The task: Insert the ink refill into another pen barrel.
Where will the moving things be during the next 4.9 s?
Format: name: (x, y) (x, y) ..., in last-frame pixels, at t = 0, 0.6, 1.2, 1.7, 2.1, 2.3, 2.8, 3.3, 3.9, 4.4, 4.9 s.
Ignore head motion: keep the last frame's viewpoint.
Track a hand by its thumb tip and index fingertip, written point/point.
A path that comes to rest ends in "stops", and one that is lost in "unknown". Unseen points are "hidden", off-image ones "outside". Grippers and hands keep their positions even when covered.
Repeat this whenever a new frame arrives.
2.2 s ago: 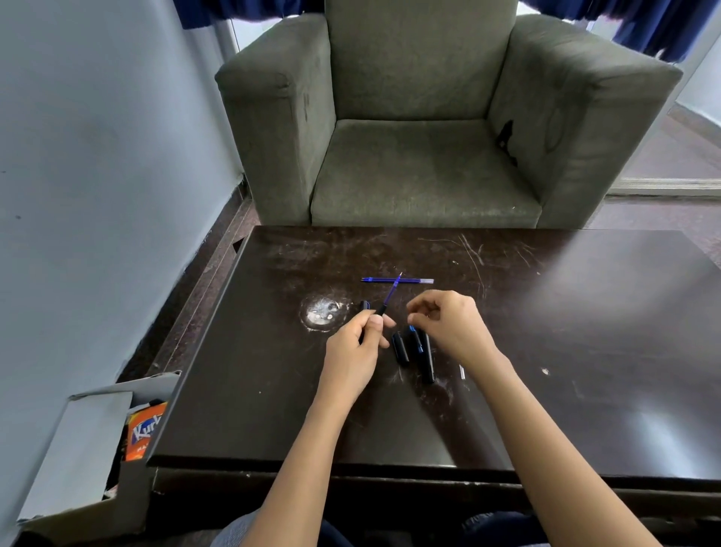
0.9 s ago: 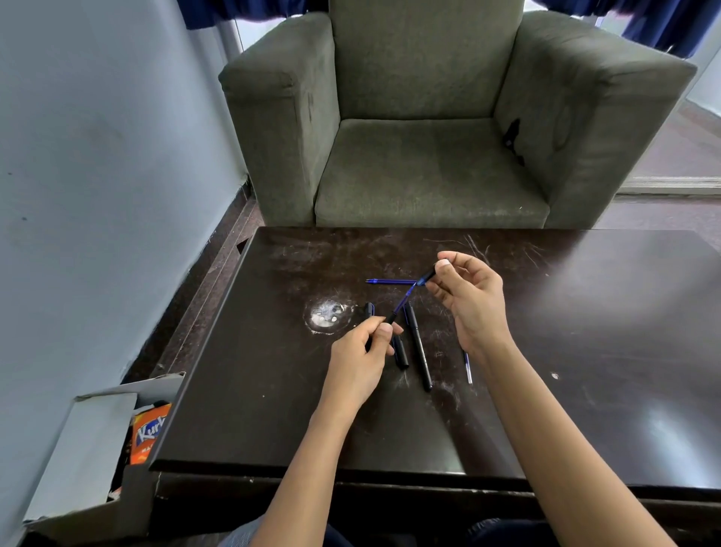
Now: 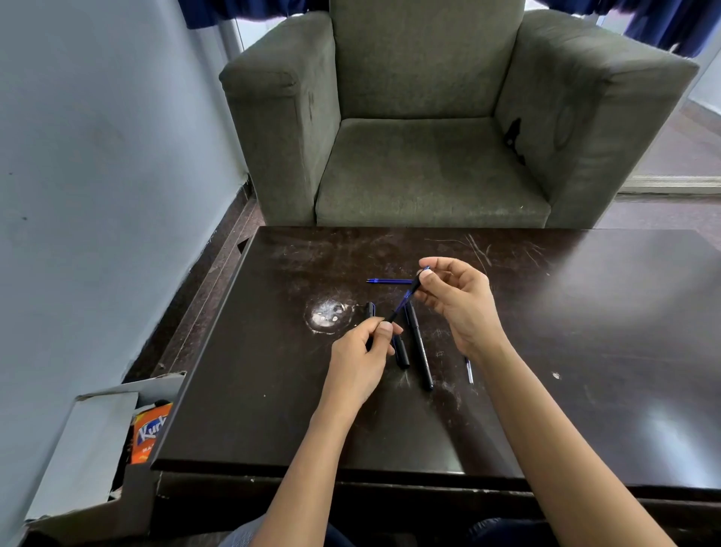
black pen barrel: (380, 332) (378, 329) (373, 322) (379, 328) (390, 331) (387, 334) (387, 327) (384, 327) (381, 325) (365, 315) (375, 322)
black pen grip with blue tip: (418, 282) (405, 291) (401, 292) (414, 302) (418, 296) (419, 297) (407, 292) (411, 297) (409, 298) (382, 290) (399, 294)
black pen cap: (401, 353) (401, 353) (401, 353) (401, 353) (401, 353) (401, 353) (401, 353) (401, 353) (401, 353) (396, 346) (433, 284)
left hand: (384, 318)/(399, 326) (382, 312)/(396, 317) (373, 310)/(386, 322) (379, 313)/(388, 315) (387, 317)/(399, 325) (400, 328)/(393, 320) (382, 315)/(399, 328) (383, 319)/(396, 330) (376, 319)/(384, 317) (355, 314)/(372, 320) (369, 317)/(382, 321)
right hand: (422, 273)/(418, 264) (405, 290)/(404, 279) (390, 276)/(394, 293) (397, 298)/(408, 311) (403, 297)/(404, 293) (398, 294)/(407, 300) (412, 287)/(397, 279) (403, 297)/(402, 288) (394, 298)/(397, 300) (384, 349)/(397, 332) (436, 284)/(440, 273)

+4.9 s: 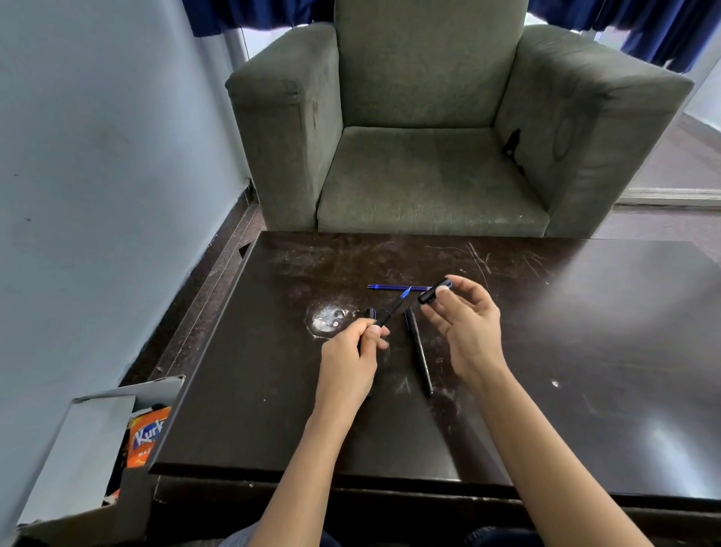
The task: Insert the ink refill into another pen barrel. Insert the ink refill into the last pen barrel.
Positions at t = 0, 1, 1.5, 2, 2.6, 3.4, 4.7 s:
black pen barrel: (376, 327) (383, 331) (386, 327) (414, 331) (436, 334) (452, 334) (434, 367)
black pen cap: (434, 291) (437, 284) (409, 299) (410, 304) (407, 318) (417, 318) hidden
black capped pen: (420, 352) (420, 352) (420, 352) (420, 352) (430, 334) (447, 331) (452, 371)
black pen barrel: (371, 315) (371, 315) (371, 315) (371, 315) (371, 315) (371, 315) (375, 340)
left hand: (370, 322)/(383, 327) (380, 324)/(389, 325) (380, 322)/(383, 315) (391, 331)/(391, 335) (405, 335)/(398, 344) (416, 335)/(408, 334) (378, 340)/(354, 330)
right hand: (437, 291)/(441, 280) (440, 284)/(445, 271) (409, 296)/(416, 287) (426, 310)/(424, 301) (435, 341)/(433, 338) (432, 338)/(436, 339) (452, 327)/(443, 335)

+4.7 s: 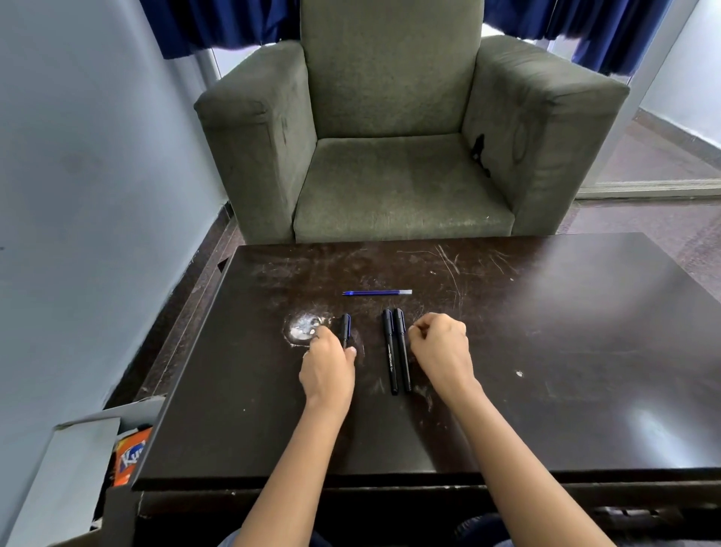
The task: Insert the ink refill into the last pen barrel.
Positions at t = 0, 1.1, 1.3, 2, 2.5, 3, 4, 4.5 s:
black pen barrel: (345, 344) (337, 347) (320, 340) (323, 337) (333, 339) (331, 332) (325, 329) (323, 330)
black pen cap: (346, 327) (373, 331) (390, 313) (366, 349) stops
black pen grip with blue tip: hidden hidden (345, 329) (355, 320) (369, 324) (373, 317) (359, 311) (362, 311)
left hand: (352, 344)/(329, 337) (358, 333)/(358, 359) (332, 334)/(345, 350) (344, 332)/(356, 340) (360, 333)/(372, 355) (363, 330)/(371, 352) (352, 323)/(367, 340) (352, 323)/(366, 338)
right hand: (420, 327)/(413, 335) (374, 313)/(371, 318) (393, 312)/(386, 307) (361, 313)/(372, 338) (367, 315)/(375, 344) (367, 309)/(371, 340) (357, 310)/(346, 315) (360, 316)/(354, 300)

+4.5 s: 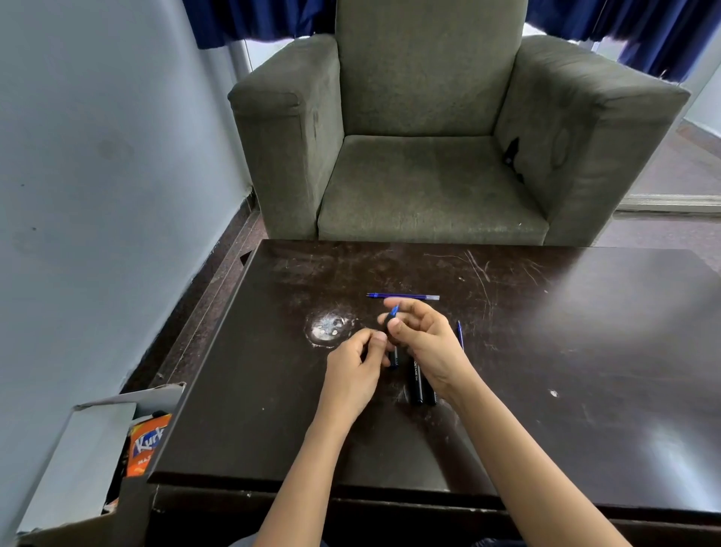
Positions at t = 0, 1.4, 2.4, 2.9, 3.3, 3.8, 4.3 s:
black pen barrel: (375, 342) (373, 345) (358, 346) (372, 348) (368, 347) stops
black pen grip with blue tip: (391, 316) (431, 291) (400, 355) (404, 357) stops
blue ink refill: hidden (399, 316) (373, 317) (387, 324) (386, 299) (387, 280) (385, 291)
left hand: (381, 327)/(394, 345) (378, 331)/(396, 338) (359, 330)/(378, 336) (377, 334)/(393, 341) (370, 330)/(389, 337) stops
right hand: (389, 320)/(383, 303) (423, 298)/(424, 285) (392, 327)/(392, 332) (392, 329)/(387, 332) (386, 294)/(387, 292) (398, 281)/(390, 280) (389, 288)/(387, 288)

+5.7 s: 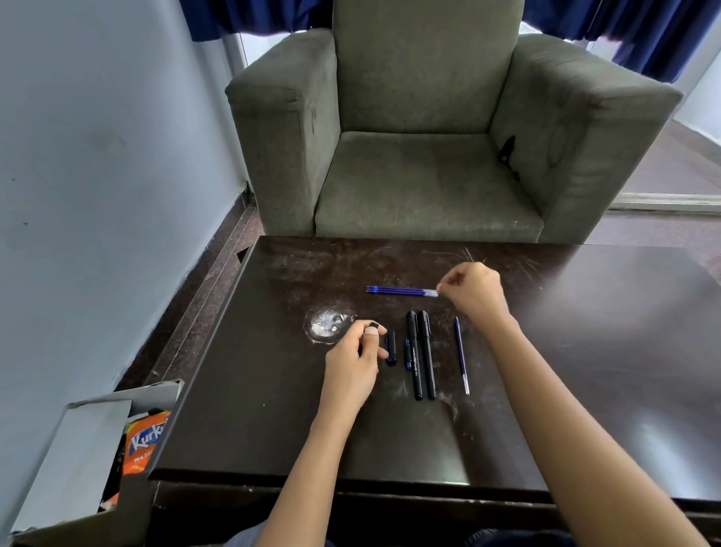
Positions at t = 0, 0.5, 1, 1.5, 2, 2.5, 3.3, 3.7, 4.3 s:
black pen grip with blue tip: (408, 354) (408, 354) (408, 354) (408, 354) (402, 351) (395, 345) (428, 287) (420, 293) (422, 293)
blue ink refill: (462, 354) (464, 356) (451, 292) (397, 305) (390, 306) (390, 304) (396, 305) stops
right hand: (442, 287)/(443, 287) (458, 352)/(473, 352) (437, 293)/(437, 293) (405, 325)/(389, 321) (400, 350)/(393, 325) (401, 343)/(397, 328) (421, 289)/(418, 282) (413, 298)/(408, 290) (415, 298)/(410, 289)

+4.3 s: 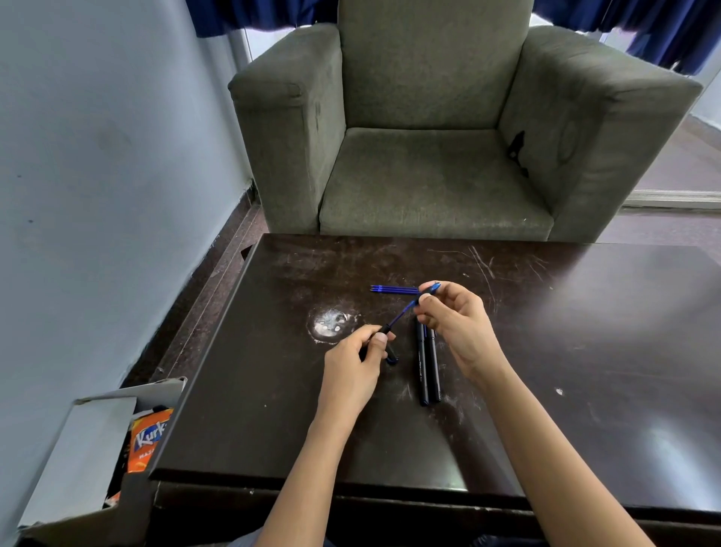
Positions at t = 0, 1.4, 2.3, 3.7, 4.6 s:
black pen barrel: (373, 342) (375, 338) (377, 339) (353, 328) (365, 337)
black pen cap: (390, 355) (390, 355) (390, 355) (383, 346) (420, 303)
black pen grip with blue tip: (428, 293) (403, 312) (407, 311) (372, 303) (392, 317)
left hand: (379, 328)/(389, 327) (387, 326)/(391, 329) (381, 324)/(390, 326) (352, 326)/(353, 321) (366, 332)/(370, 325)
right hand: (421, 299)/(415, 289) (403, 293)/(399, 320) (397, 307)/(398, 317) (375, 353)/(385, 324) (434, 308)/(416, 297)

